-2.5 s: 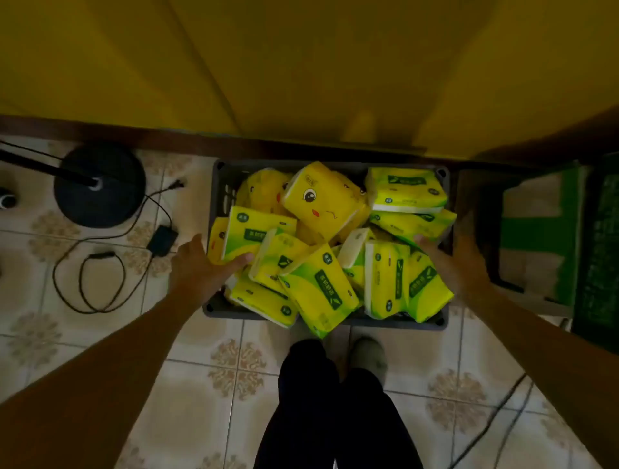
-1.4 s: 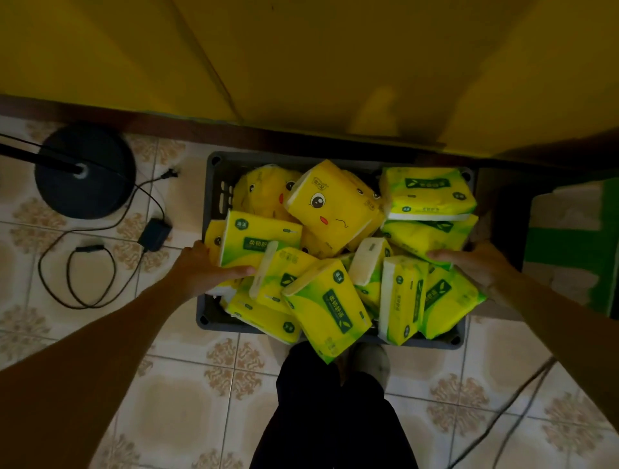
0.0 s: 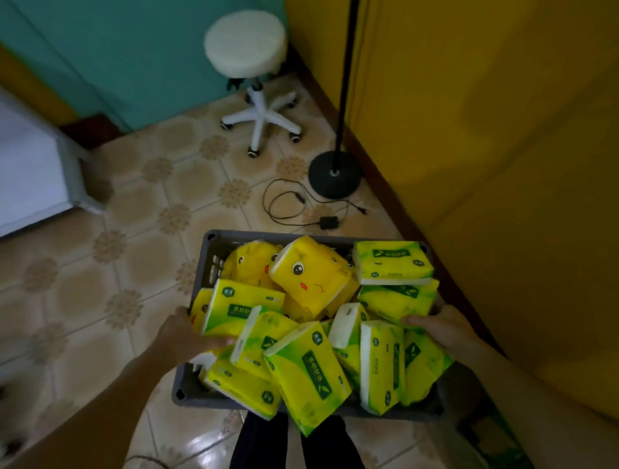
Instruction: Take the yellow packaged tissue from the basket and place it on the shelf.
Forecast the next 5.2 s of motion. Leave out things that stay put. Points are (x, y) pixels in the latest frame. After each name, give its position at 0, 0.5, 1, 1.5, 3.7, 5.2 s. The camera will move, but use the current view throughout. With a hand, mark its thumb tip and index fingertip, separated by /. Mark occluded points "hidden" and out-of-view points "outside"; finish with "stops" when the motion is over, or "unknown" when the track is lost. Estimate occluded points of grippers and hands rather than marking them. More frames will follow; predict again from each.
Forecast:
dark gray plastic basket: (311, 325) (127, 364) outside outside outside outside
left hand: (237, 338)/(197, 320) (21, 439)/(25, 438) outside outside outside outside
right hand: (399, 322)/(408, 311) (226, 303)/(237, 291) (34, 299)/(72, 276) unknown

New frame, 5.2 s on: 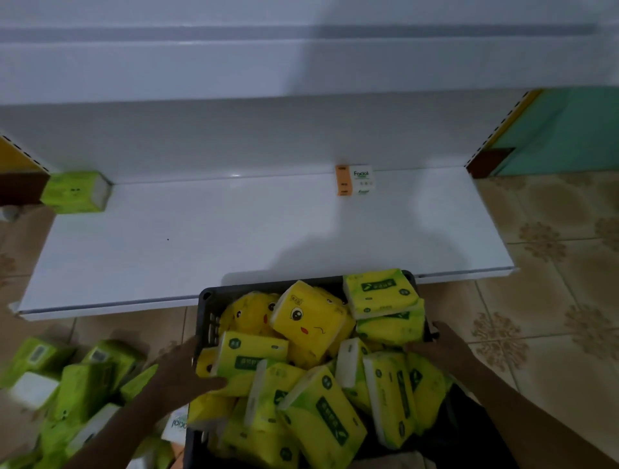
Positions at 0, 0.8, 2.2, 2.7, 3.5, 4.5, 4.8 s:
dark gray plastic basket: (311, 379) (344, 347) stops
yellow-green tissue pack: (380, 292) (380, 290) (291, 209) hidden outside outside outside
left hand: (234, 384)/(214, 339) (402, 323)/(369, 290) (268, 287)/(239, 210) unknown
right hand: (400, 348)/(406, 329) (401, 301)/(398, 282) (364, 295)/(342, 125) unknown

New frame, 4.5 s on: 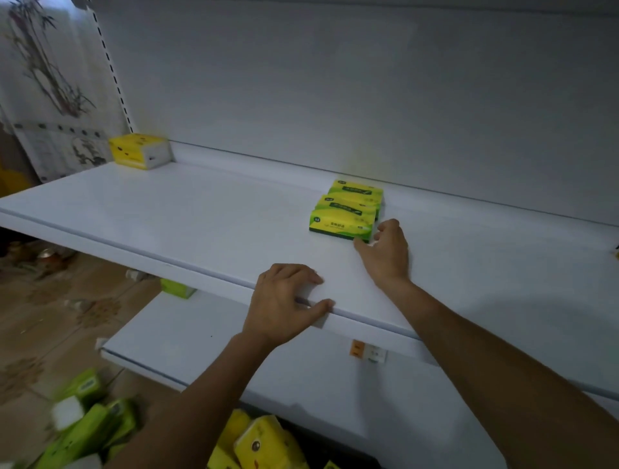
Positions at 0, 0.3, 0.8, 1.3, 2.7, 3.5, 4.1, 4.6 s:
yellow-green tissue pack: outside outside outside outside (348, 260) (334, 241) stops
left hand: (333, 300)/(320, 281) (275, 359)/(274, 339) outside outside (300, 319)/(286, 282) (313, 309)/(301, 279) (290, 468)/(285, 430) outside
right hand: (357, 239)/(378, 230) (323, 287)/(329, 268) outside outside (365, 290)/(389, 255) (345, 259)/(366, 232) (325, 394)/(326, 353) outside

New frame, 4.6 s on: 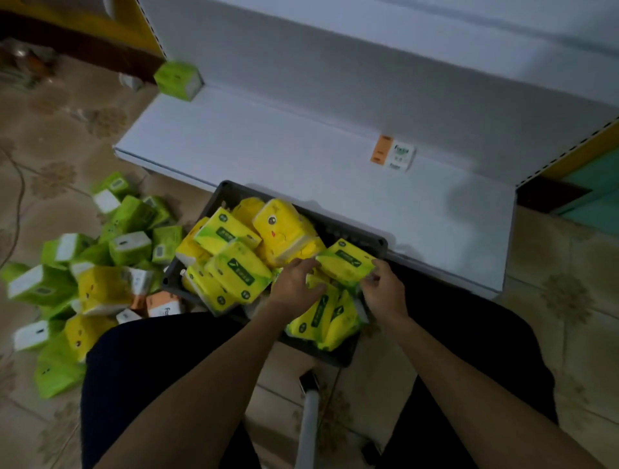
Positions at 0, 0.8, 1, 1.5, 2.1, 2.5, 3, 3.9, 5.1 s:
yellow-green tissue pack: (346, 262) (346, 254) (350, 244) (309, 157) outside outside outside outside outside
left hand: (324, 285)/(318, 263) (326, 273)/(319, 246) (325, 266)/(322, 240) (279, 217)/(278, 167) outside outside outside (332, 195)/(329, 174) (309, 355)/(304, 329)
right hand: (363, 279)/(371, 260) (351, 273)/(358, 249) (358, 261)/(367, 239) (309, 193)/(330, 145) outside outside outside outside (324, 311)/(327, 293)

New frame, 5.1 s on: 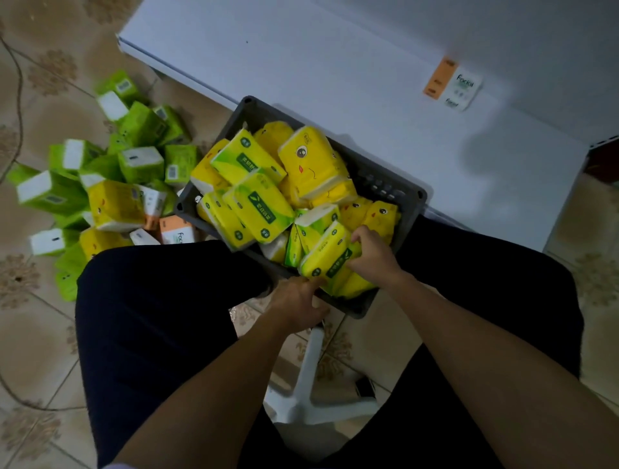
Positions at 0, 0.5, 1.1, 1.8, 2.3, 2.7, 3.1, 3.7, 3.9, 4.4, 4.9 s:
yellow-green tissue pack: (330, 254) (330, 223) hidden outside outside outside stops
yellow-green tissue pack: (352, 280) (352, 280) (352, 280) (352, 280) (352, 280) (352, 280) (352, 280) (352, 280) (358, 274) (359, 267) (379, 237)
left hand: (326, 303)/(323, 276) (322, 252)/(304, 214) outside outside outside outside outside (332, 283)/(321, 244) (333, 292)/(325, 260) (361, 303)/(344, 270) (368, 266)/(353, 240)
right hand: (347, 261)/(352, 242) (331, 239)/(354, 198) unknown

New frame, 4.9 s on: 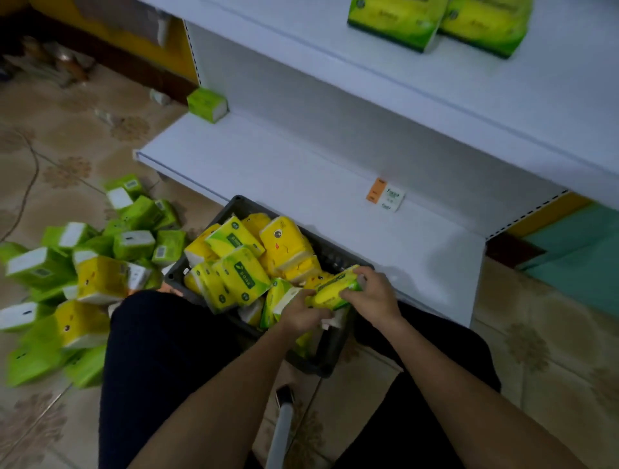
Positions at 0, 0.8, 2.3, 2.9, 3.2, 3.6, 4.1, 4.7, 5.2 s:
yellow-green tissue pack: (337, 289) (417, 35) (476, 35) (471, 40) stops
yellow-green tissue pack: (243, 275) (243, 275) (243, 275) (243, 275) (243, 275) (242, 270) (245, 261) (282, 8) outside
left hand: (329, 313)/(318, 295) (371, 71)/(347, 30) (414, 119)/(405, 83) (322, 197)/(319, 163) (252, 260)/(246, 234) (233, 288)/(222, 259) (237, 279)/(228, 252) (260, 62)/outside (522, 91)/(513, 50)
right hand: (339, 294)/(349, 272) (431, 65)/(453, 34) (487, 71)/(515, 39) (388, 128)/(402, 91) (314, 230)/(319, 208) (258, 287)/(266, 271) (249, 276)/(260, 261) (285, 67)/(315, 2) outside

